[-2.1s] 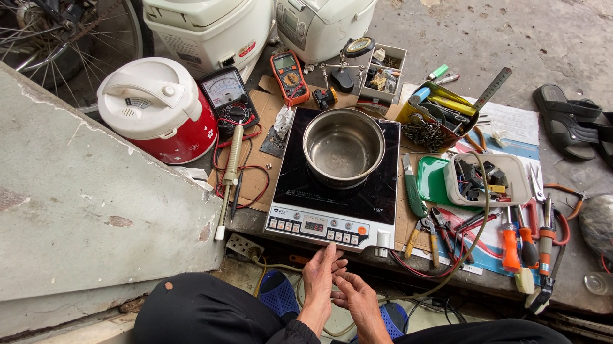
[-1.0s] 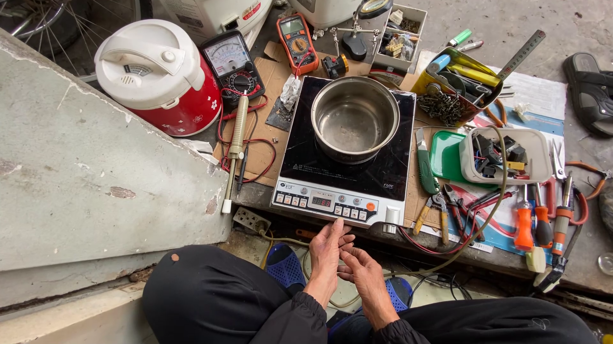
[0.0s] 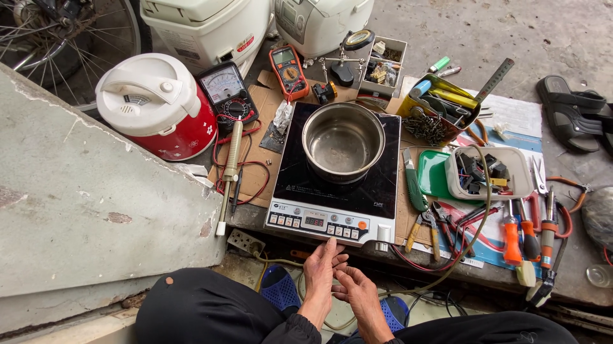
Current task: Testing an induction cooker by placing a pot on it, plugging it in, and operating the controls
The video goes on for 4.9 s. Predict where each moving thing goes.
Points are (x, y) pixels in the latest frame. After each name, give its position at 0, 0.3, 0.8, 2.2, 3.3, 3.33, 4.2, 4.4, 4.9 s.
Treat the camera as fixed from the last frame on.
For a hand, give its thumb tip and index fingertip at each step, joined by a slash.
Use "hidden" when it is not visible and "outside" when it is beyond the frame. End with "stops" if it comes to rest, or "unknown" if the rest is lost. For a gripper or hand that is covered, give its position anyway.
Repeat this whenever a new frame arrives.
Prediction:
right hand: (341, 273)/(334, 273) (345, 274)/(337, 272) (384, 254)/(389, 254) (378, 252)/(379, 251) (380, 253)/(382, 252) (379, 253)/(382, 252) (377, 253)/(379, 252) (376, 253)/(378, 252) (370, 254)/(372, 252)

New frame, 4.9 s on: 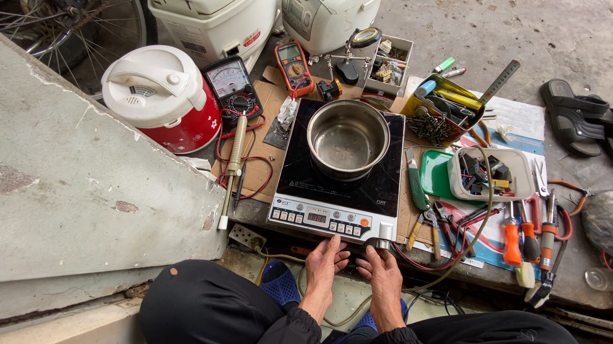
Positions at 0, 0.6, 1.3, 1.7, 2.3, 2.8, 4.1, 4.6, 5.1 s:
right hand: (372, 250)/(373, 248) (365, 252)/(364, 250) (364, 252)/(362, 250) stops

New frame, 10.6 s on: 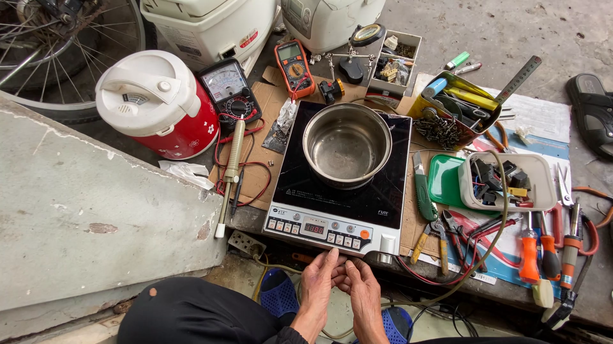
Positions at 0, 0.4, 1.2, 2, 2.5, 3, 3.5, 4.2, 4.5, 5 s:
left hand: (335, 253)/(345, 256) (279, 247)/(278, 240) (322, 247)/(267, 232) (316, 241)/(267, 230) (318, 243)/(270, 231) stops
right hand: (351, 263)/(343, 261) (345, 264)/(340, 261) (353, 275)/(369, 261) (344, 275)/(369, 256) (342, 277)/(372, 259) (337, 277)/(369, 260) stops

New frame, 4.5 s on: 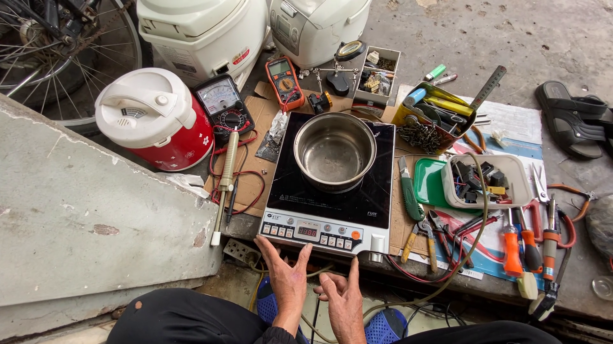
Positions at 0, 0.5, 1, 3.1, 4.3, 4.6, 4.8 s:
right hand: (326, 277)/(359, 264) (325, 277)/(359, 263) (325, 279)/(358, 264) (338, 289)/(366, 276) (339, 277)/(368, 262) stops

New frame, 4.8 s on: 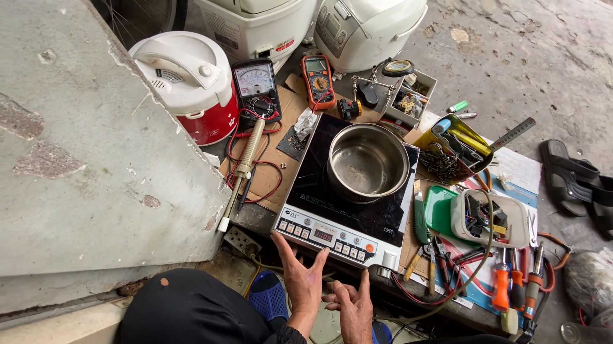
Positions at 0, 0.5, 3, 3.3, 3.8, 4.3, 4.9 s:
left hand: (327, 251)/(274, 233) (326, 253)/(272, 234) (337, 180)/(338, 176) (338, 180)/(334, 170) (315, 189)/(311, 183) (305, 274)/(283, 260) (314, 267)/(288, 245)
right hand: (340, 284)/(367, 274) (338, 285)/(366, 274) (326, 290)/(335, 273) (326, 292)/(334, 278) (328, 291)/(336, 278) (332, 291)/(347, 280) (342, 287)/(367, 277)

